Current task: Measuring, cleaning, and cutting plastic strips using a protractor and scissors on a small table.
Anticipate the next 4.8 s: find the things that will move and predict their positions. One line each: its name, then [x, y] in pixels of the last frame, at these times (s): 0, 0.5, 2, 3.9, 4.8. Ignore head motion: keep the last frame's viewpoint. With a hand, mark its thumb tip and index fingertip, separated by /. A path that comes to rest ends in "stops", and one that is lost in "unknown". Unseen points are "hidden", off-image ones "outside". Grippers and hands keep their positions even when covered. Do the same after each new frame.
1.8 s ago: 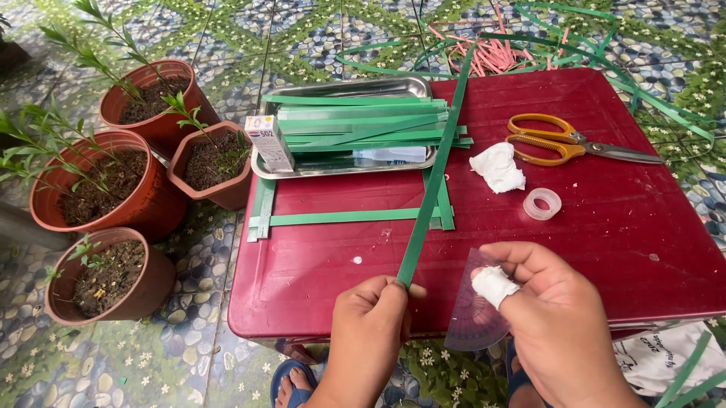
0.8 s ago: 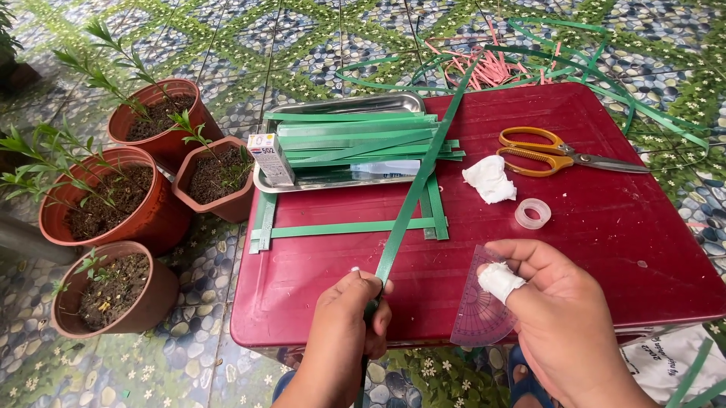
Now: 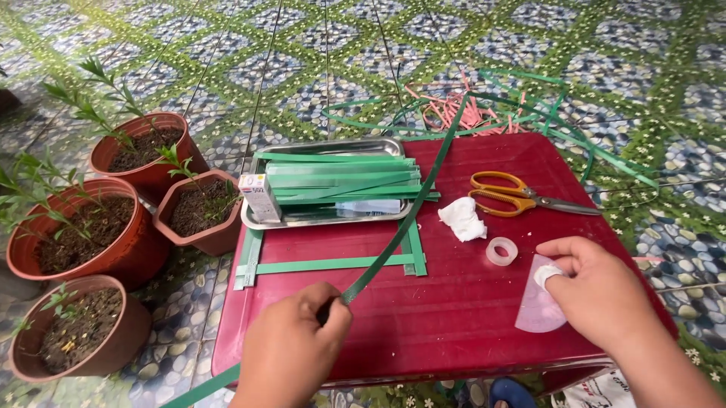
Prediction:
long green plastic strip: [417, 207] [438, 205] [510, 233] [445, 243] [439, 238]
translucent purple protractor: [540, 299] [523, 298] stops
yellow-handled scissors: [529, 197] [513, 193] [410, 369] [421, 376] [418, 375]
left hand: [336, 305]/[339, 323] [354, 306]/[343, 327] [412, 327]/[429, 350] [357, 322]/[353, 353] [357, 319]/[365, 349]
right hand: [556, 281]/[536, 255] [513, 197]/[504, 176] outside/[417, 391] outside outside

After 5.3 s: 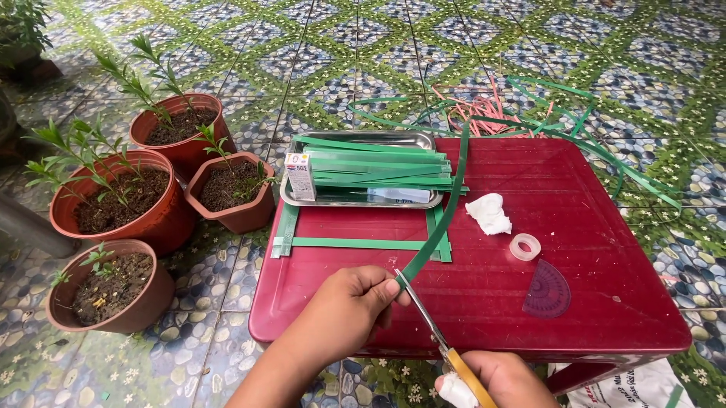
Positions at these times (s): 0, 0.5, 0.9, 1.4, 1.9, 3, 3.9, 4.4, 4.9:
long green plastic strip: [448, 213] [465, 211] [482, 212] [500, 219] [507, 227] [498, 226] stops
left hand: [395, 282]/[405, 307] [392, 281]/[405, 311] [399, 289]/[412, 318] [416, 298]/[429, 330] [423, 303]/[432, 336] [416, 300]/[426, 332] [421, 306]/[433, 339] [422, 307]/[434, 339] [427, 311]/[438, 345]
right hand: [434, 386]/[441, 387] [433, 386]/[443, 389] [432, 386]/[446, 389] [451, 393]/[442, 381] [450, 382]/[445, 381] [451, 384]/[465, 392] [456, 384]/[474, 389] [465, 384]/[473, 387] [459, 380]/[437, 368]

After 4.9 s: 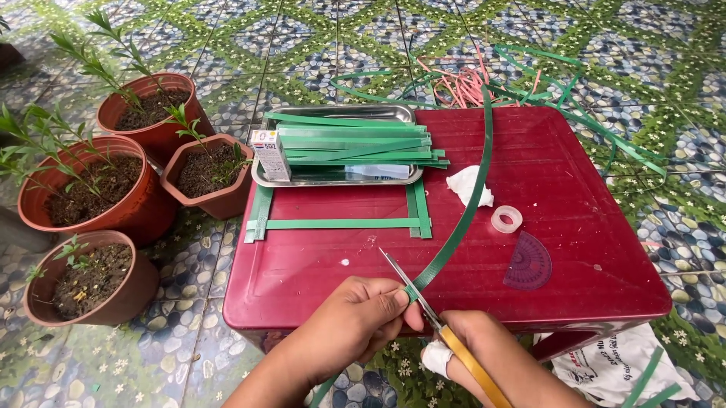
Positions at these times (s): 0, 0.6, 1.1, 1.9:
long green plastic strip: [475, 198] [454, 196] stops
right hand: [440, 360]/[418, 348] [446, 358]/[445, 361] [433, 357]/[429, 360] [429, 351]/[448, 355]

